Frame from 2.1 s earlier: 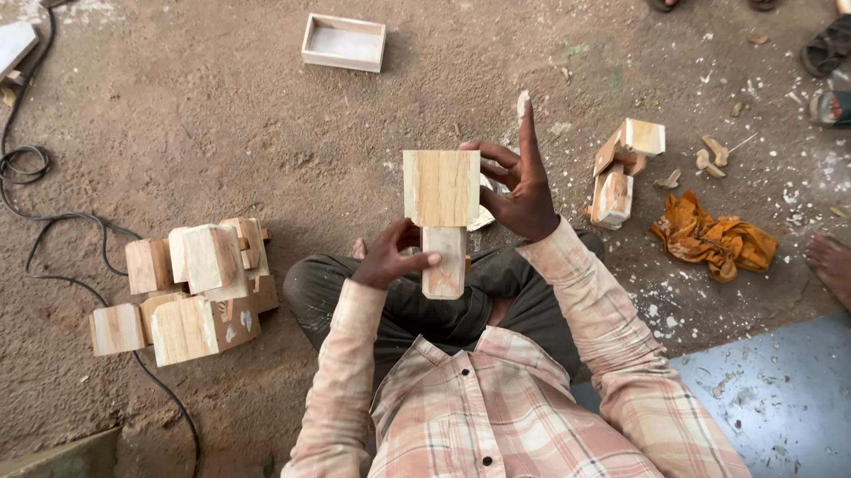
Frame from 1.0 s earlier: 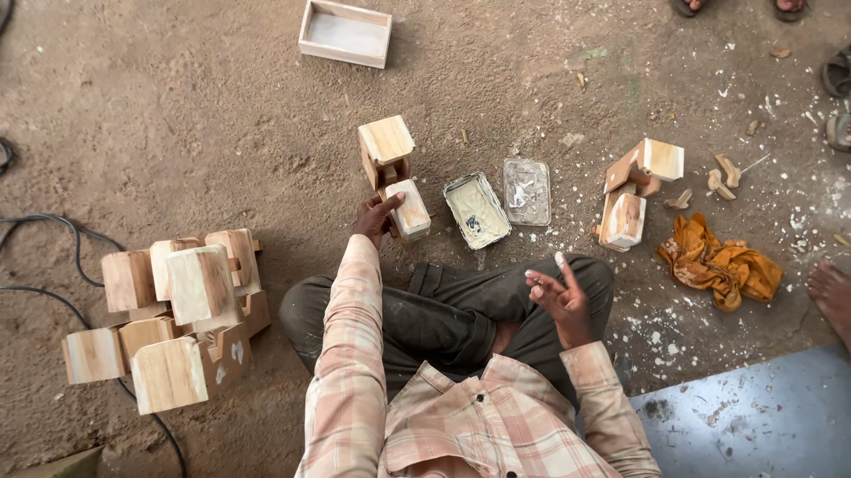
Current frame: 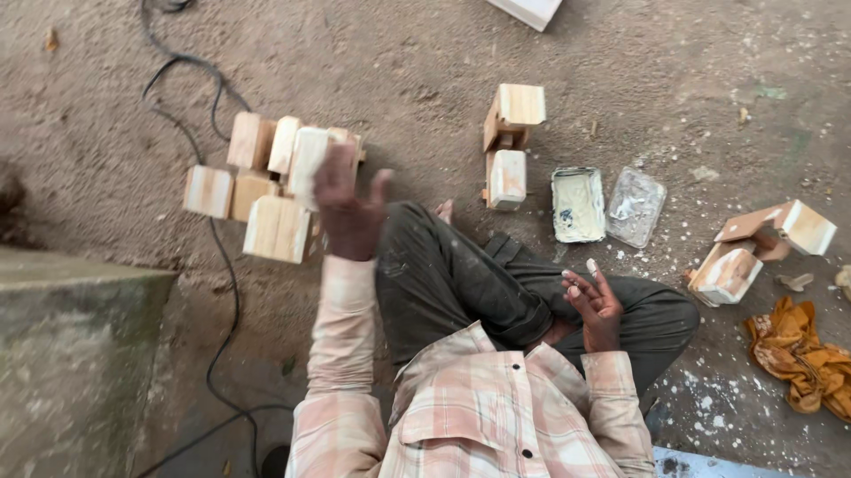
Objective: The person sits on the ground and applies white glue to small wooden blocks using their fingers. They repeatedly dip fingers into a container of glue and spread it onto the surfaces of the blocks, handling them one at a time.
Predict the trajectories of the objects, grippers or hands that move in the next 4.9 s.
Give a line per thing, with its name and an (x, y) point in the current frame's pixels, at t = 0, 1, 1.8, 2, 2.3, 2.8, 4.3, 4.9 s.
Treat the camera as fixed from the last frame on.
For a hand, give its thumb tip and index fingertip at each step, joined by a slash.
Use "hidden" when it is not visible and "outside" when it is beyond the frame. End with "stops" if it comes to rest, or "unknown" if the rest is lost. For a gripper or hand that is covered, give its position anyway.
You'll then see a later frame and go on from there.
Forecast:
wooden toy truck body: (299, 194) (307, 145) (560, 242) (571, 255) (589, 270) (577, 269) (570, 265) (550, 287)
left hand: (390, 171)/(357, 146) (336, 177)/(202, 125) (548, 319)/(489, 199) (556, 331)/(505, 215) (559, 381)/(519, 226) (504, 262)/(535, 237) (523, 338)/(504, 239) (481, 326)/(473, 248)
right hand: (572, 291)/(589, 263) (555, 278)/(566, 249) (566, 262)/(561, 198) (573, 272)/(563, 201) (590, 288)/(562, 208) (606, 292)/(566, 211) (578, 274)/(582, 210) (615, 284)/(678, 234)

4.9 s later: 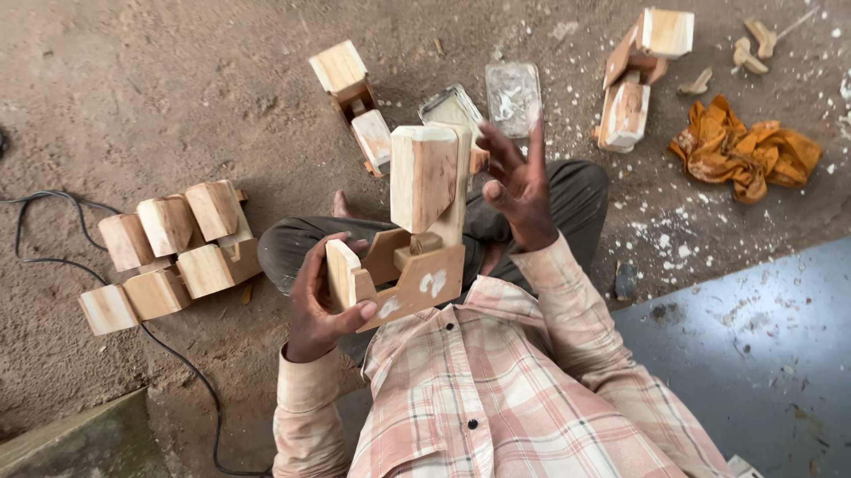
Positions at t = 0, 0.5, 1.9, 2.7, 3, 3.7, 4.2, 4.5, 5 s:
wooden toy truck body: (419, 232) (424, 235) (390, 256) (389, 269) (389, 268) (406, 264) stops
left hand: (375, 303)/(346, 232) (373, 311)/(346, 234) (335, 331)/(317, 259) (339, 335)/(321, 275) (339, 333)/(322, 274) (349, 338)/(338, 267) stops
right hand: (481, 194)/(532, 110) (452, 165)/(541, 87) (495, 137)/(497, 113) (481, 152)/(468, 133) (477, 149)/(463, 138) (467, 212)/(439, 200) (449, 233)/(426, 211) (453, 235)/(428, 219) (462, 231)/(437, 213)

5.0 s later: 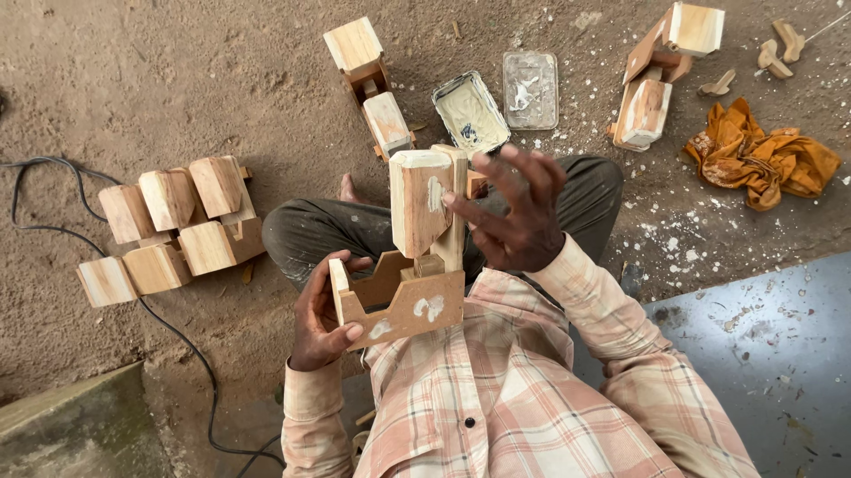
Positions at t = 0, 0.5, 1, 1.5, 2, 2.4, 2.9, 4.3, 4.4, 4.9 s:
wooden toy truck body: (415, 254) (419, 252) (417, 248) (420, 248) (418, 244) (417, 243) (413, 236) (387, 232) (385, 233) (382, 242)
left hand: (358, 327)/(345, 252) (363, 324)/(348, 251) (365, 320)/(346, 249) (374, 317)/(349, 246) (373, 317)/(347, 244) (373, 314)/(348, 244) (372, 309)/(346, 241) (343, 312)/(318, 247) (342, 314)/(316, 249) (341, 317)/(315, 260)
right hand: (475, 222)/(450, 203) (465, 237)/(442, 221) (448, 249)/(438, 185) (428, 280)/(456, 198) (429, 261)/(440, 177) (427, 266)/(456, 183) (438, 272)/(441, 200) (500, 151)/(499, 133) (500, 141)/(492, 124) (499, 144)/(484, 127)

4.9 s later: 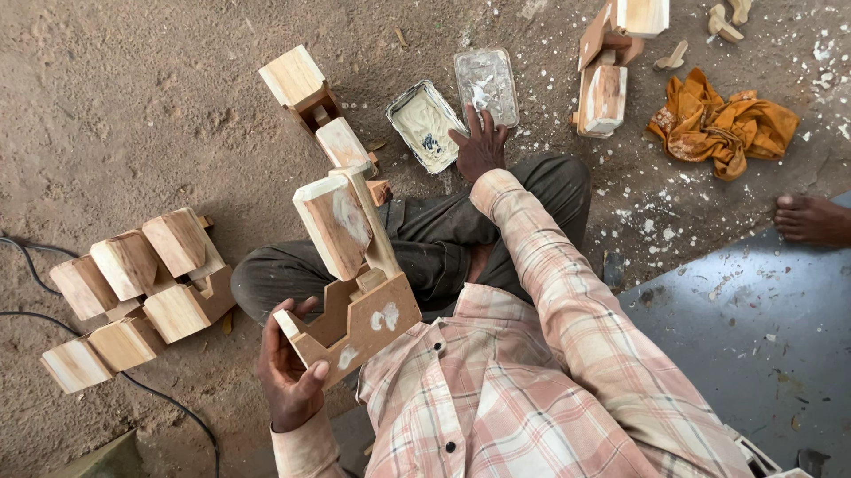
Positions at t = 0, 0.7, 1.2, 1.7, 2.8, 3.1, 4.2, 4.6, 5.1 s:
wooden toy truck body: (354, 272) (354, 273) (369, 269) (374, 270) stops
left hand: (322, 361)/(288, 302) (323, 360)/(290, 303) (340, 351)/(306, 292) (346, 353)/(312, 290) (347, 354)/(312, 288) (345, 353)/(312, 288) (345, 354)/(311, 286) (349, 351)/(313, 286) (354, 348)/(315, 285)
right hand: (461, 142)/(443, 127) (459, 141)/(442, 132) (467, 165)/(456, 137) (403, 208)/(366, 206) (404, 196)/(369, 187) (398, 196)/(361, 186) (396, 207)/(357, 211) (412, 205)/(385, 186) (420, 232)/(399, 204)

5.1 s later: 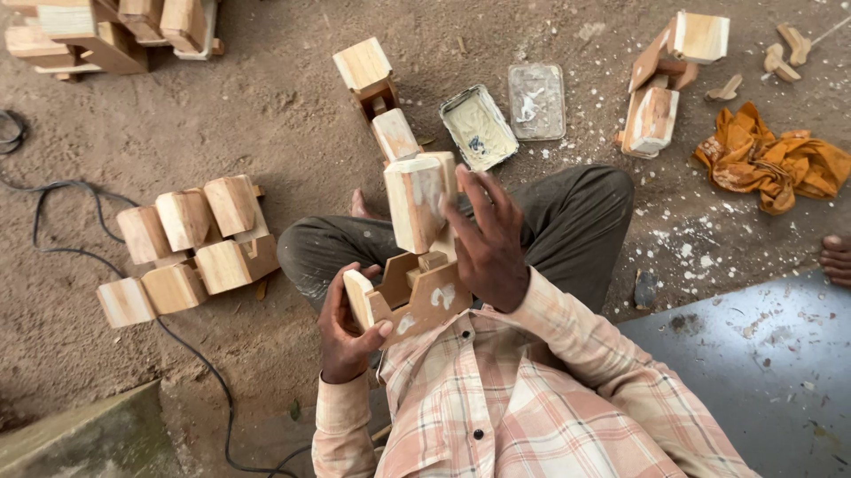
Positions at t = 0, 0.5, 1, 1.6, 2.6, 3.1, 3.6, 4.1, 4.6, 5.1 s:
wooden toy truck body: (418, 252) (398, 251) (396, 256) (397, 250) (405, 252) stops
left hand: (386, 324)/(355, 263) (362, 328)/(333, 271) (364, 328)/(334, 278) (364, 323)/(336, 273) (374, 329)/(346, 270) stops
right hand: (463, 222)/(448, 193) (510, 145)/(494, 124) (504, 151)/(488, 131) (506, 154)/(499, 129) (441, 247)/(418, 228) (439, 222)/(408, 202) (444, 241)/(419, 228) (451, 234)/(423, 218) (436, 236)/(423, 231) (432, 255)/(416, 200)

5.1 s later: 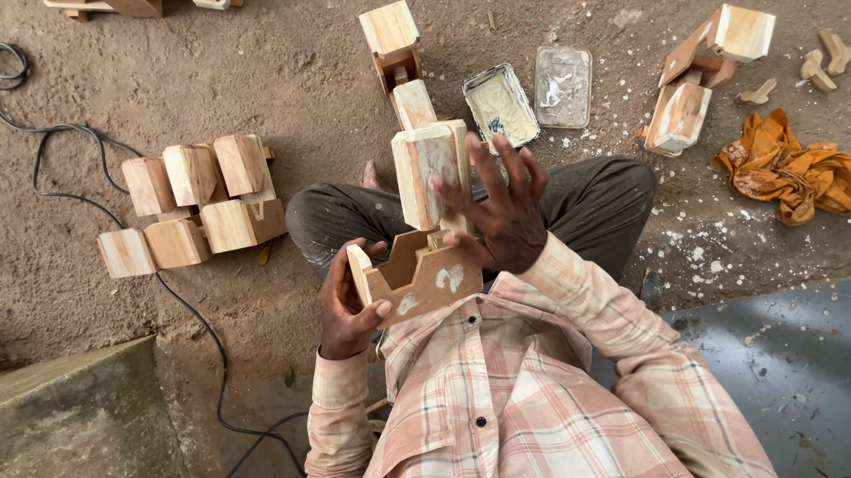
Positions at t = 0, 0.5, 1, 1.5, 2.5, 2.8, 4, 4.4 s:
left hand: (385, 303)/(360, 240) (389, 303)/(363, 240) (389, 302)/(363, 241) (397, 298)/(362, 237) (404, 296)/(365, 237) (402, 298)/(370, 237) stops
right hand: (448, 233)/(437, 175) (450, 267)/(429, 212) (453, 251)/(453, 186) (447, 243)/(463, 187) (441, 256)/(460, 204) (453, 256)/(454, 202) (453, 233)/(457, 158) (451, 238)/(455, 173)

